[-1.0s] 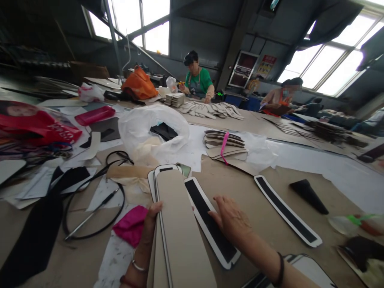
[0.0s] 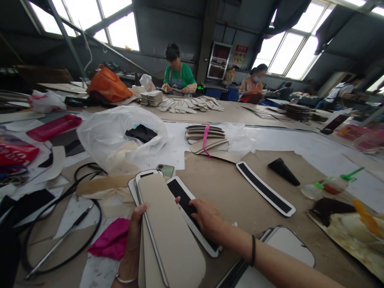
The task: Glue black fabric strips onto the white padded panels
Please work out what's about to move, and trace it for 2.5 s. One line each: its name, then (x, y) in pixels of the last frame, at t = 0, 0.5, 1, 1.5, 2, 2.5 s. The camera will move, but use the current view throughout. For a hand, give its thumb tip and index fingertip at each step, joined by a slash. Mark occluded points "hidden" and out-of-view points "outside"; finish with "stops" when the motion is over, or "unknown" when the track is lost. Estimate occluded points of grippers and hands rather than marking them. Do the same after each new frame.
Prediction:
white panel with black strip: (193, 214) (193, 214) (193, 214) (196, 226) (196, 226) hidden
white panel with black strip: (265, 190) (265, 190) (265, 190) (265, 190) (199, 221) (183, 227)
left hand: (151, 204)/(173, 198) (152, 204)/(171, 198) (154, 204)/(173, 198) (152, 206)/(156, 194) (148, 205)/(166, 198) (145, 206)/(164, 200)
right hand: (196, 216)/(189, 207) (195, 228)/(189, 222) (196, 233)/(195, 230) (261, 191)/(264, 192) (213, 198)/(209, 201) (194, 205)/(197, 189)

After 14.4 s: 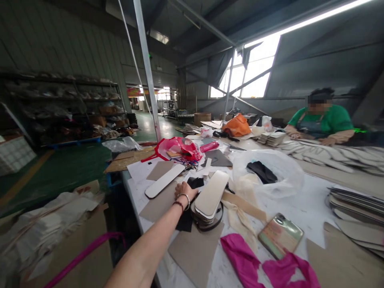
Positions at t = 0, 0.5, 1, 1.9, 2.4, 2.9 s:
bunch of black fabric strips: (187, 210) (178, 195) outside outside outside outside
left hand: (195, 184)/(190, 182) (182, 177)/(180, 177) outside outside unknown

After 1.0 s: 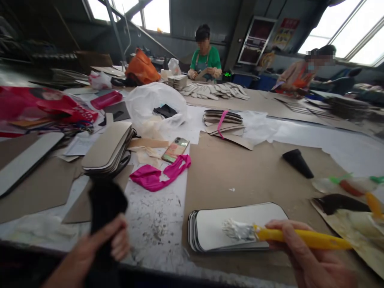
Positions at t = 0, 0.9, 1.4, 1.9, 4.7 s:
bunch of black fabric strips: (107, 224) (184, 215) (184, 215) (182, 217) hidden
yellow-handled glue brush: hidden (260, 233) (294, 237) (348, 257) (220, 213)
left hand: (122, 208)/(117, 226) (196, 224)/(191, 219) (198, 225)/(189, 223) (197, 226)/(188, 229) (184, 267)/(191, 277)

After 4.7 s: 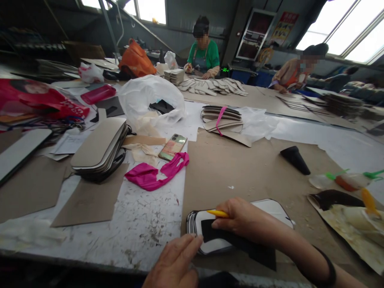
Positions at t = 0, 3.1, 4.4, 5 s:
bunch of black fabric strips: hidden (157, 228) (167, 197) (174, 208)
yellow-handled glue brush: (221, 214) (315, 232) (314, 223) (347, 204)
white padded panel: (241, 225) (238, 237) (226, 217) (229, 185)
black fabric strip: (239, 238) (236, 234) (225, 217) (229, 185)
left hand: (185, 270)/(192, 280) (182, 232)/(184, 223) (193, 206)/(191, 210) (192, 216)/(182, 232)
right hand: (216, 223)/(223, 232) (284, 227)/(288, 245) (287, 213)/(292, 228) (336, 182)/(303, 188)

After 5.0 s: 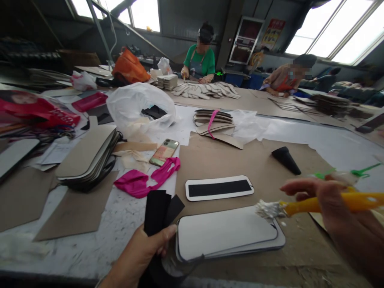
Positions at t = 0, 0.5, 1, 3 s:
bunch of black fabric strips: (158, 216) (165, 224) (165, 226) hidden
yellow-handled glue brush: (321, 204) (229, 241) (260, 241) (203, 222)
left hand: (176, 224)/(166, 240) (180, 237)/(176, 232) (181, 237)/(172, 235) (160, 278)/(171, 284)
right hand: (309, 182)/(285, 189) (214, 229)/(220, 237) (241, 228)/(246, 240) (197, 240)/(209, 242)

